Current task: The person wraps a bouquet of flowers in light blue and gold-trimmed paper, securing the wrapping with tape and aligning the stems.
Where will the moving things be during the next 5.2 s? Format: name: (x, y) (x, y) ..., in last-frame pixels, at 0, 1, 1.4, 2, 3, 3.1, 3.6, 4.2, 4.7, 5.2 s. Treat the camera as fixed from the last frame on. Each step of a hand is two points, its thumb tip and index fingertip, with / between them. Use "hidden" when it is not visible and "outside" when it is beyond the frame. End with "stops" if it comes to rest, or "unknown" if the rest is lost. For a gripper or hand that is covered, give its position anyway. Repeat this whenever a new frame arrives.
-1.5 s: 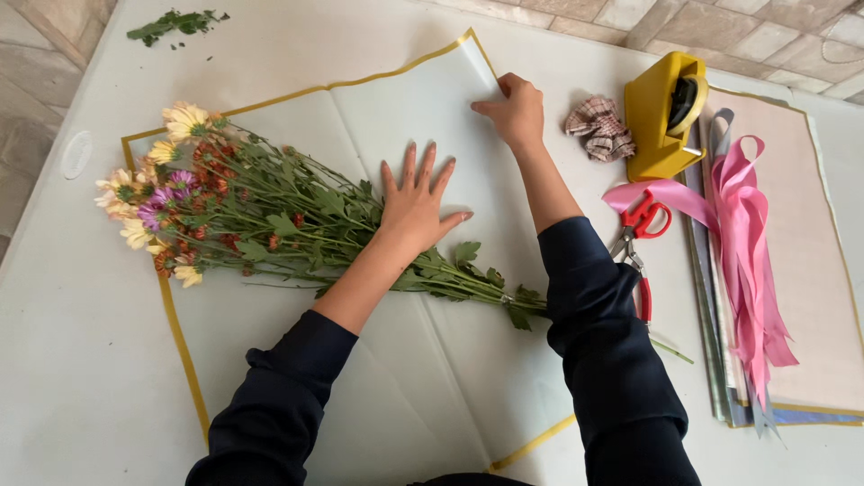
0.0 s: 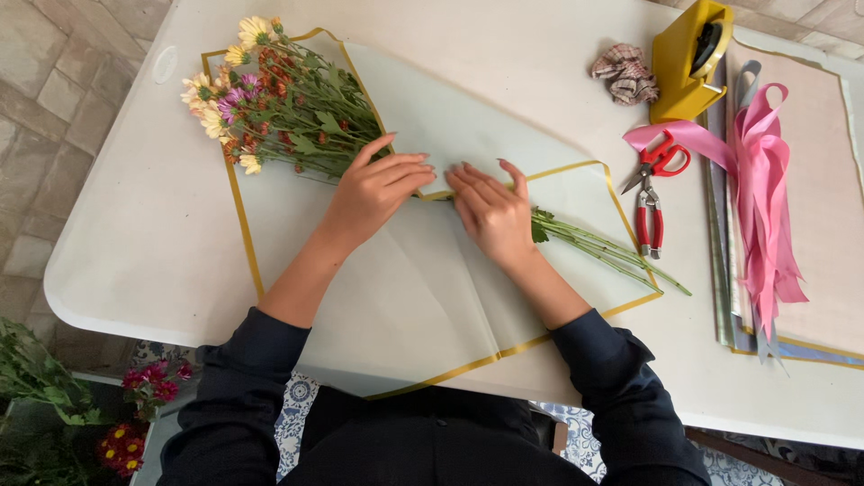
bouquet of flowers: (344, 142) (344, 142) (344, 142) (344, 142) (355, 144) (350, 141) (360, 131) (358, 141) stops
light blue gold-trimmed wrapping paper: (425, 236) (407, 258) (415, 241) (435, 236) (425, 220) (425, 220) (428, 205) (425, 209) (433, 216) (431, 220)
left hand: (421, 179)/(433, 180) (361, 249)/(389, 236) (392, 231)/(406, 204) (435, 220)/(456, 153) (439, 172)/(446, 127) (441, 178)/(447, 133) (443, 181)/(449, 147) (454, 175)/(446, 153) (461, 210)/(453, 166) (458, 212)/(446, 172)
right hand: (463, 188)/(448, 178) (400, 250)/(394, 240) (434, 215)/(428, 200) (468, 178)/(464, 168) (520, 83)/(554, 49) (531, 73)/(577, 36) (524, 61)/(535, 66) (475, 145)/(461, 125) (478, 148)/(467, 126) (465, 156)/(450, 129)

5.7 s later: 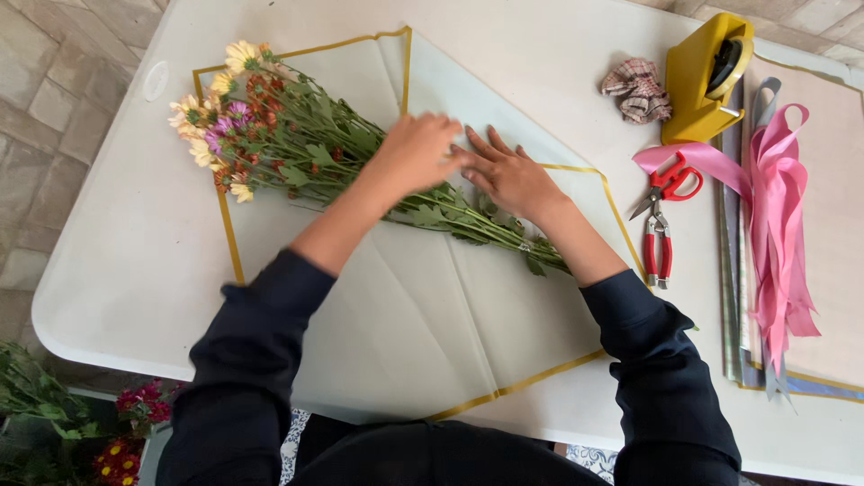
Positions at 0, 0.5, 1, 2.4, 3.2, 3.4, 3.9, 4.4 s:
light blue gold-trimmed wrapping paper: (425, 250) (425, 243) (424, 235) (423, 238) (439, 240) (439, 243) (446, 251) (453, 260)
left hand: (468, 163)/(458, 138) (440, 142)/(440, 90) (438, 141)/(439, 43) (443, 146)/(443, 46) (442, 145)/(444, 46) (440, 145)/(442, 46) (438, 146)/(445, 51) (503, 198)/(532, 154)
right hand: (465, 175)/(459, 157) (464, 107)/(462, 73) (437, 80)/(437, 45) (476, 114)/(481, 79) (556, 188)/(564, 151) (582, 210)/(591, 175) (601, 228)/(613, 193) (588, 222)/(597, 182)

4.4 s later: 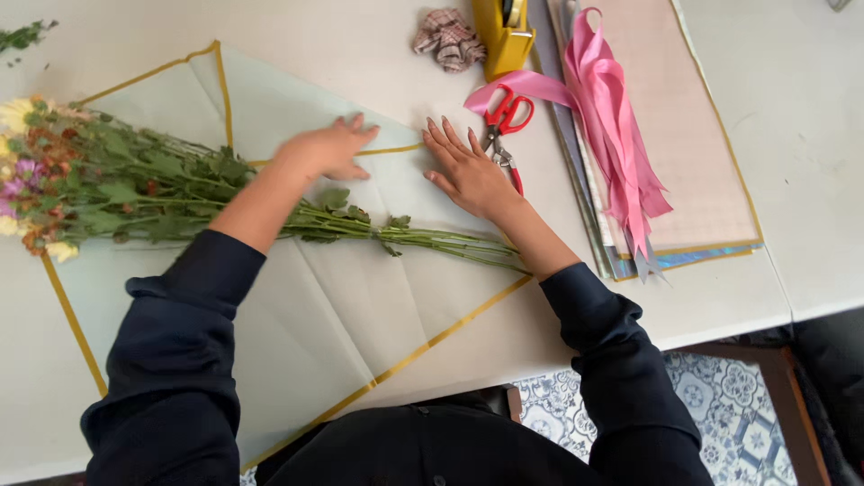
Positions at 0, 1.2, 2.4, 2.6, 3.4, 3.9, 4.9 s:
light blue gold-trimmed wrapping paper: (297, 257) (276, 238) (276, 238) (276, 238) (276, 238) (266, 252) (258, 250)
piece of clear tape: hidden hidden (522, 51) (525, 58) (379, 88) (291, 142) (285, 156)
left hand: (361, 180)/(376, 129) (513, 43)/(507, 12) (505, 39)/(525, 21) (500, 40)/(523, 7) (306, 118)/(307, 105) (272, 157)/(278, 133) (286, 146)/(277, 134)
right hand: (425, 177)/(422, 137) (517, 16)/(513, 21) (503, 83)/(502, 84) (508, 70)/(524, 53) (388, 75)/(389, 82) (292, 148)/(293, 125) (293, 162)/(304, 140)

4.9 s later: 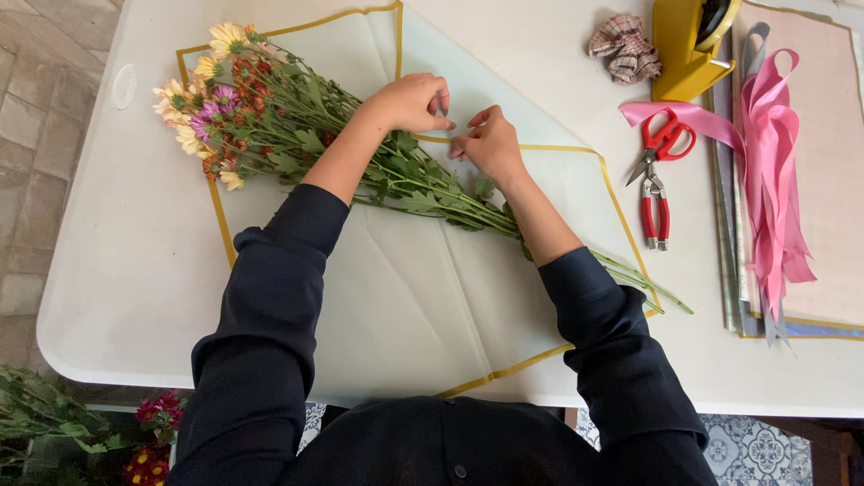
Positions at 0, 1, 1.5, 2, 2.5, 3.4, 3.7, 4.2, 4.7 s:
bouquet of flowers: (324, 149) (324, 149) (324, 149) (324, 149) (324, 149) (324, 149) (384, 152) (378, 118) (377, 104)
light blue gold-trimmed wrapping paper: (412, 227) (421, 228) (419, 226) (420, 226) (502, 248) (421, 231) (417, 219) (412, 190) (412, 180)
left hand: (451, 127)/(442, 114) (445, 123)/(443, 109) (439, 116)/(446, 112) (439, 95)/(454, 101) (627, 141)/(662, 127) (436, 289)/(434, 242) (439, 278)/(436, 232) (443, 248)/(442, 203) (436, 243)/(441, 203)
right hand: (460, 147)/(474, 128) (457, 158)/(481, 167) (460, 162)/(453, 133) (562, 165)/(547, 146) (695, 186)/(689, 174) (452, 307)/(432, 266) (444, 222)/(438, 176) (447, 180)/(445, 135) (450, 166)/(448, 117)

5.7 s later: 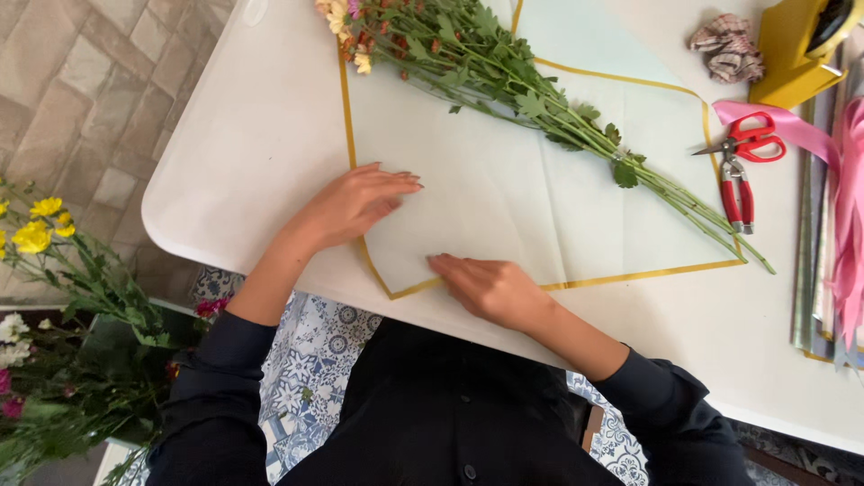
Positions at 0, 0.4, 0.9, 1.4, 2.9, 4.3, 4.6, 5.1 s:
bouquet of flowers: (506, 84) (506, 84) (506, 84) (501, 69) (505, 70) (500, 75) (502, 75) (510, 64)
light blue gold-trimmed wrapping paper: (513, 149) (530, 128) (539, 110) (538, 120) (534, 127) (535, 126) (536, 128) (533, 121)
left hand: (401, 205)/(419, 190) (446, 127)/(447, 93) (495, 183)/(495, 148) (511, 228)/(521, 182) (537, 206)/(529, 152) (532, 229)/(547, 179) (531, 231)/(551, 177) (543, 223)/(553, 168)
right hand: (449, 282)/(433, 264) (537, 161)/(555, 185) (533, 180)/(559, 162) (547, 172)/(565, 139) (592, 138)/(599, 100) (586, 145)/(594, 106) (588, 143)/(595, 104) (603, 120)/(607, 83)

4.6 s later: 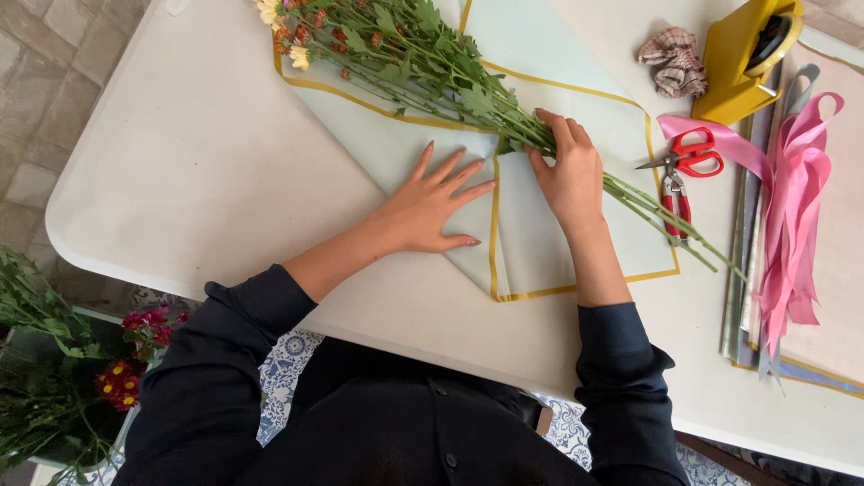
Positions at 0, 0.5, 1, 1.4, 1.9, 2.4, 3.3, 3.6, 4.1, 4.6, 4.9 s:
bouquet of flowers: (445, 78) (452, 68) (460, 65) (454, 78) (447, 74) (442, 67) stops
light blue gold-trimmed wrapping paper: (479, 135) (478, 127) (477, 126) (477, 127) (476, 128) (506, 120) stops
piece of clear tape: hidden hidden hidden hidden hidden hidden hidden hidden hidden (780, 101) (745, 107)
left hand: (475, 240)/(495, 186) (487, 233)/(498, 176) (486, 234)/(501, 173) (485, 241)/(502, 170) (485, 239)/(502, 172) (546, 194)/(568, 148) (747, 97)/(747, 81) (744, 96)/(745, 81) (749, 96)/(744, 85) (744, 96)/(747, 81) (735, 93)/(800, 66)
right hand: (532, 152)/(539, 113) (545, 131)/(547, 94) (557, 116)/(554, 87) (539, 137)/(540, 108) (516, 144)/(522, 118) (607, 98)/(630, 64) (767, 73)/(756, 77) (806, 56)/(793, 59) (762, 118)/(749, 117) (770, 115)/(760, 118) (729, 134)/(719, 130)

